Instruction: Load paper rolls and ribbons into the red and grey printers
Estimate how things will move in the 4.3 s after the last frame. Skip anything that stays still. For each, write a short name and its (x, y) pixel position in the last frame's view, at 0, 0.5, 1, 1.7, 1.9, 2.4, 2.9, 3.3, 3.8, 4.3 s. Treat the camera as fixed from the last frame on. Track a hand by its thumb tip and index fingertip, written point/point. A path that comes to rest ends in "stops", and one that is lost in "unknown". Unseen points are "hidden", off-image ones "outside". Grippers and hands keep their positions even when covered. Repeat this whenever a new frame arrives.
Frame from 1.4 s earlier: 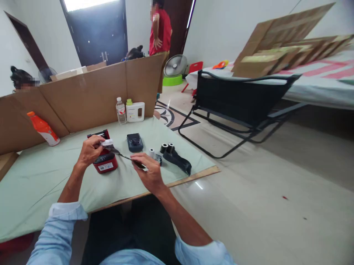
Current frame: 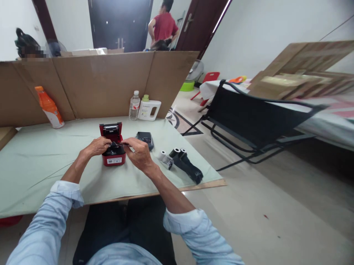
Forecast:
white paper roll with long black strip: (113, 146) (114, 144) (115, 142) (140, 161) (138, 171) (138, 175) (136, 169) (135, 171) (139, 176) (133, 174)
left hand: (107, 146)/(111, 149) (111, 145)/(113, 145) (113, 147)/(116, 144) (136, 165)/(141, 158) (137, 184)/(148, 164) (142, 196)/(151, 164) (132, 178)/(150, 163) (132, 181)/(150, 160) (135, 184)/(156, 170) (129, 181)/(148, 166)
right hand: (124, 145)/(119, 145) (122, 140)/(117, 141) (121, 135)/(118, 137) (140, 170)/(130, 161) (148, 169)/(136, 172) (146, 175)/(131, 177) (138, 172)/(133, 177) (140, 173)/(133, 177) (146, 180)/(135, 180) (135, 178)/(129, 178)

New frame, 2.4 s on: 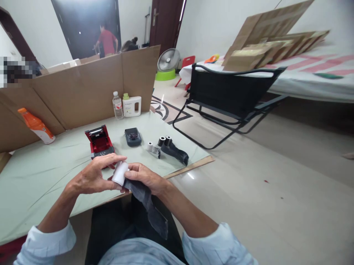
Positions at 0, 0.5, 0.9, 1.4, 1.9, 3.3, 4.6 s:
red and black printer: (100, 144) (100, 144) (100, 144) (100, 144) (100, 144) (100, 144) (102, 151)
white paper roll with long black strip: (121, 173) (119, 168) (118, 170) (120, 173) (119, 173) (104, 152) hidden
left hand: (126, 191)/(130, 161) (117, 177)/(129, 160) (116, 180)/(127, 157) (117, 181)/(131, 165) (117, 181)/(129, 163) (97, 151)/(101, 150) (97, 161)/(94, 151)
right hand: (125, 172)/(117, 176) (118, 170)/(119, 176) (119, 171)/(119, 176) (124, 176)/(119, 178) (119, 176)/(118, 178) (108, 150)/(106, 153) (82, 163)/(69, 168)

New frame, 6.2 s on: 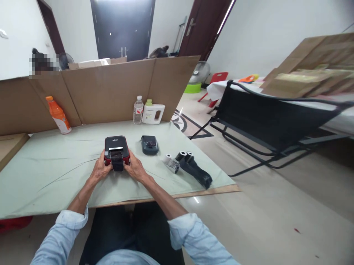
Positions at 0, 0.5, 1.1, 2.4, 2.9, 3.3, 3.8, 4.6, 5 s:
red and black printer: (117, 152) (83, 153) stops
small grey printer: (149, 144) (149, 144) (148, 142) (123, 152) stops
left hand: (115, 164)/(108, 148) (81, 164)/(76, 154) (147, 153)/(146, 144) (120, 161)/(117, 150) (120, 163)/(117, 151) (114, 152)/(116, 148) (116, 151)/(117, 143) stops
right hand: (120, 163)/(122, 149) (87, 166)/(90, 149) (150, 141)/(156, 140) (126, 162)/(127, 150) stops

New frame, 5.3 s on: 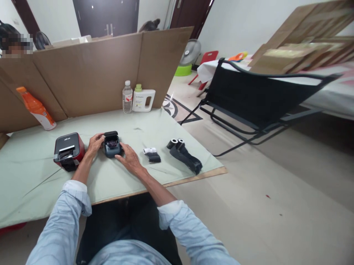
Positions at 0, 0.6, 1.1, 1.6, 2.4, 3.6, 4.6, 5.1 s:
small white paper roll with dark strip: (150, 152) (150, 152) (150, 152) (150, 152) (154, 145) (122, 148) (113, 162) (121, 164)
small black roll with dark strip: (112, 144) (112, 144) (112, 137) (119, 133) (141, 154) (147, 152) stops
left hand: (106, 136)/(105, 135) (106, 147)/(109, 139) (108, 139)/(110, 139) (113, 134)/(115, 133) (135, 149)/(143, 152) (123, 153)/(122, 145) (106, 164)/(113, 154) (109, 150)/(109, 149)
right hand: (116, 155)/(118, 142) (116, 149)/(115, 140) (116, 139)/(113, 136) (124, 133)/(121, 133) (150, 147)/(152, 143) (126, 156)/(126, 145) (117, 161)/(115, 159) (125, 166)/(123, 165)

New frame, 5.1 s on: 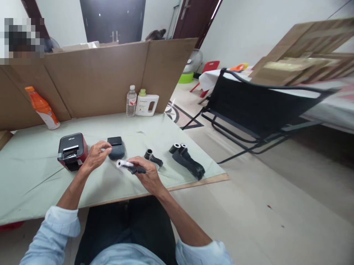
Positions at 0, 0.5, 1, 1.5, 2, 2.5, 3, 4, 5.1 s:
small white paper roll with dark strip: (125, 165) (119, 144) (118, 146) (115, 141) (115, 143) (115, 144) (116, 141) (117, 141) (115, 144)
left hand: (112, 151)/(112, 150) (111, 145)/(114, 138) (109, 134)/(107, 140) (108, 145)/(110, 137) (110, 145)/(113, 142) (113, 144)/(115, 145) (112, 144)/(114, 133) (113, 138)/(115, 140) (108, 133)/(111, 125)
right hand: (129, 167)/(127, 167) (122, 147)/(121, 146) (118, 146)/(118, 147) (117, 143)/(115, 142) (120, 143)/(116, 142) (116, 147)/(115, 143) (118, 143)/(116, 139) (119, 142)/(115, 135) (116, 148)/(115, 152)

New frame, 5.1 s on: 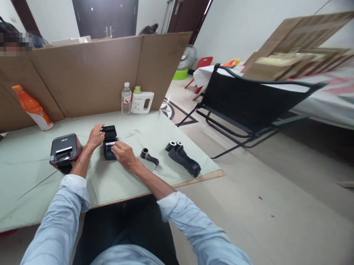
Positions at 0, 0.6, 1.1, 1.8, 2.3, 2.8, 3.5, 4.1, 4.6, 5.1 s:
red and black printer: (66, 152) (66, 152) (66, 152) (66, 152) (66, 152) (66, 152) (66, 152) (67, 157) (94, 147) (106, 149)
small grey printer: (110, 146) (110, 148) (111, 149) (110, 148) (112, 147) (111, 144) (138, 133) (136, 139) stops
left hand: (103, 133)/(106, 125) (101, 149)/(108, 143) (106, 145)/(109, 140) (111, 160)/(110, 143) (111, 159)/(109, 143) (110, 154)/(110, 134) (134, 144)/(135, 126) (63, 167)/(50, 155) unknown
right hand: (112, 149)/(111, 152) (113, 151)/(111, 154) (113, 149)/(111, 147) (115, 149)/(113, 151) (112, 155)/(114, 140) (115, 156)/(116, 146) (118, 158)/(117, 158) (94, 164)/(96, 150) (97, 161)/(98, 146) (109, 165)/(114, 146)

